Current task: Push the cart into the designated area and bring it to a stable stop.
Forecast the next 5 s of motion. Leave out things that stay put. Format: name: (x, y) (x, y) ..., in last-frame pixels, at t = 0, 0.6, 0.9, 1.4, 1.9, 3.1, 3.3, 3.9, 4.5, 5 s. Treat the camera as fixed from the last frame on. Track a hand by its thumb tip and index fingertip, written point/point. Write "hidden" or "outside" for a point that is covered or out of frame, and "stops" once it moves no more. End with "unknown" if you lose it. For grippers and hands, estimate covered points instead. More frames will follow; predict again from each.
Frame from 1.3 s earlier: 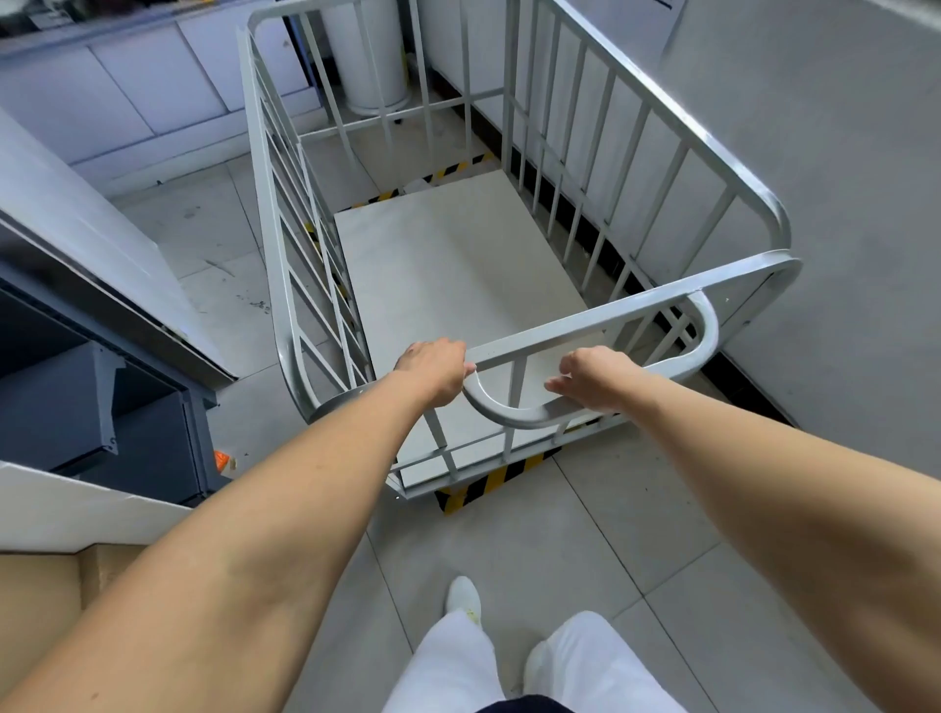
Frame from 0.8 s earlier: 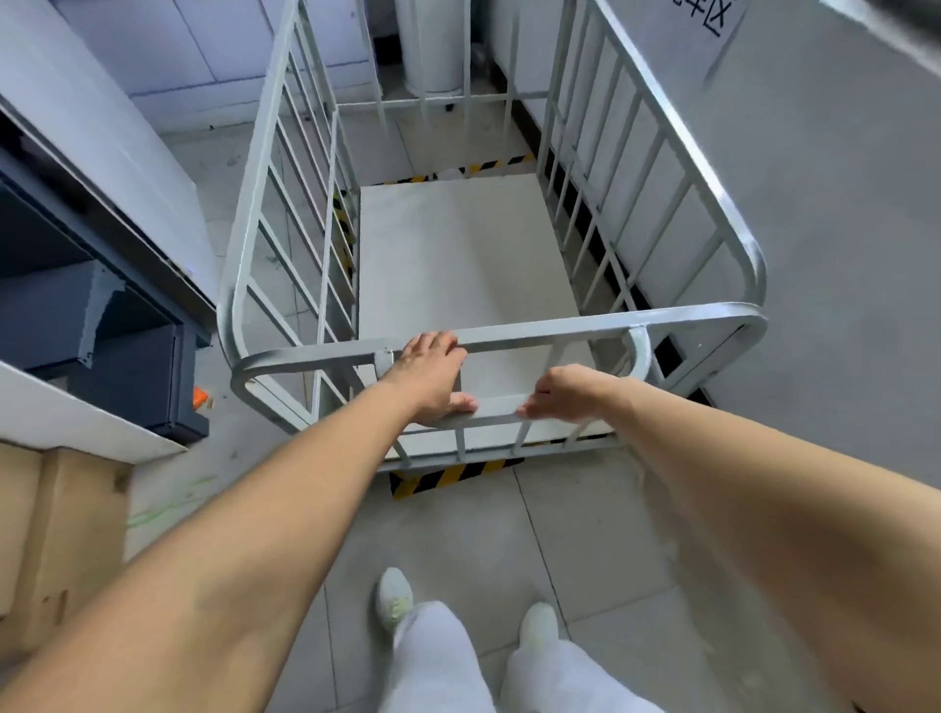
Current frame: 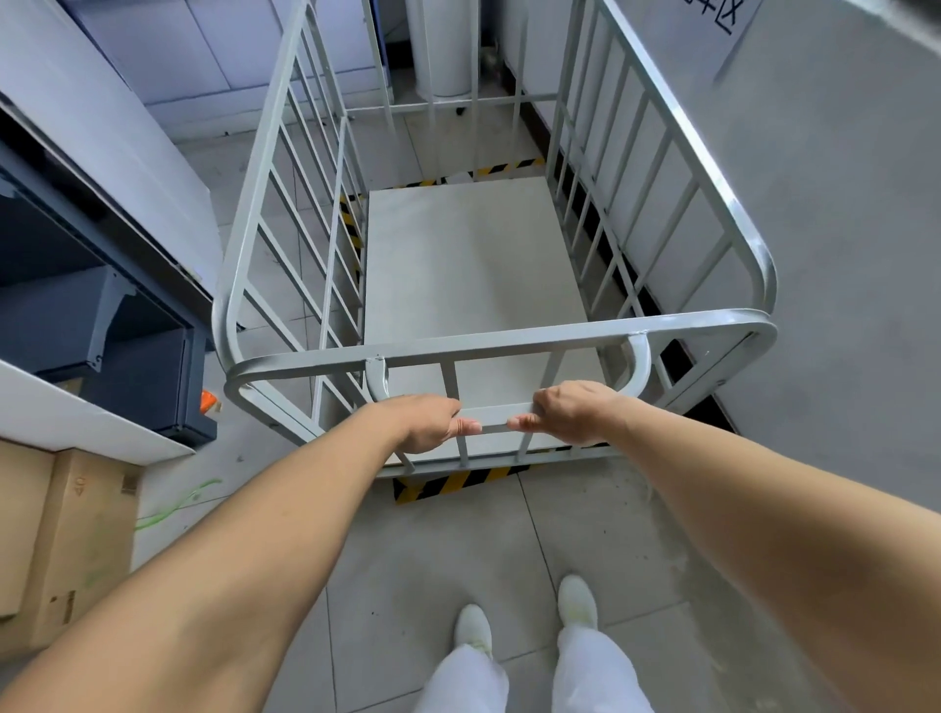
white metal cage cart: (473, 272) (507, 248) (519, 233) (525, 225) (533, 227) (555, 230) (530, 230) (437, 234) (423, 233) (425, 229)
left hand: (480, 421)/(444, 433) (526, 398)/(489, 410) (556, 376)/(518, 392) (580, 351)/(544, 368) (559, 358)/(529, 370) (549, 317)/(542, 323) (470, 303)/(466, 300) (387, 355)/(377, 344) (372, 340)/(374, 336) (358, 338)/(363, 335)
right hand: (506, 420)/(555, 427) (553, 398)/(593, 397) (583, 374)/(621, 374) (606, 345)/(635, 348) (603, 343)/(615, 343) (608, 329)/(610, 319) (530, 308)/(532, 296) (425, 339)/(437, 326) (430, 323)/(432, 327) (416, 323)/(418, 325)

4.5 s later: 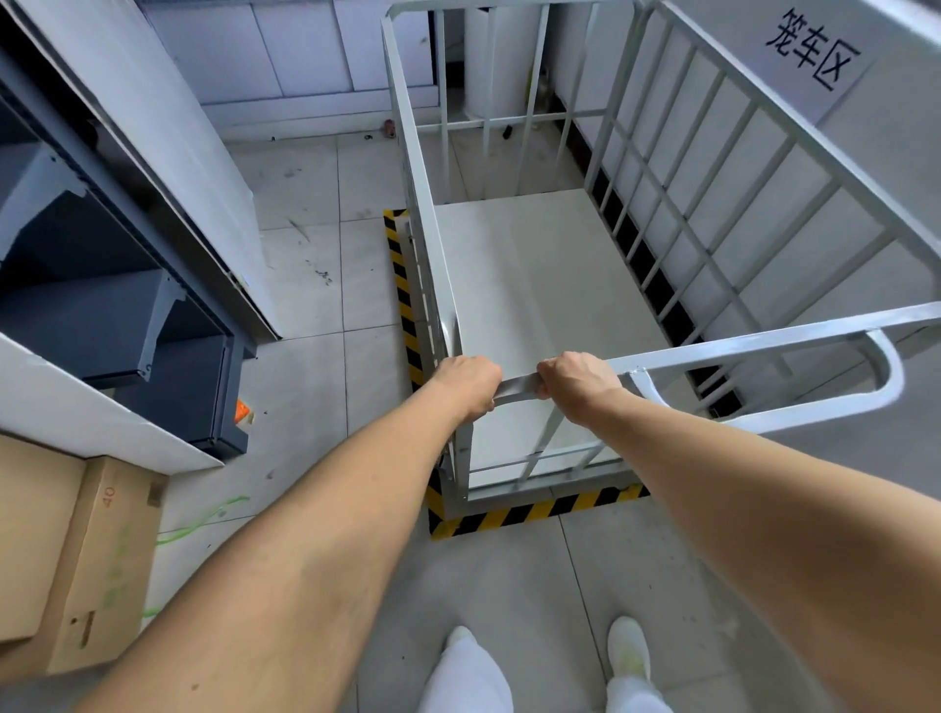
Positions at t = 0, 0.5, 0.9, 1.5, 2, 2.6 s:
white metal cage cart: (551, 282) (553, 279) (584, 285) (628, 292) (654, 283) (658, 283)
left hand: (485, 392)/(483, 386) (470, 388)/(471, 384) (512, 399)/(497, 377) (542, 373)/(541, 370) (545, 373)/(548, 370) (545, 370)/(550, 370)
right hand: (551, 380)/(548, 382) (536, 377)/(532, 378) (626, 373)/(628, 363) (710, 423)/(726, 432) (719, 422)/(726, 431) (728, 422)/(718, 424)

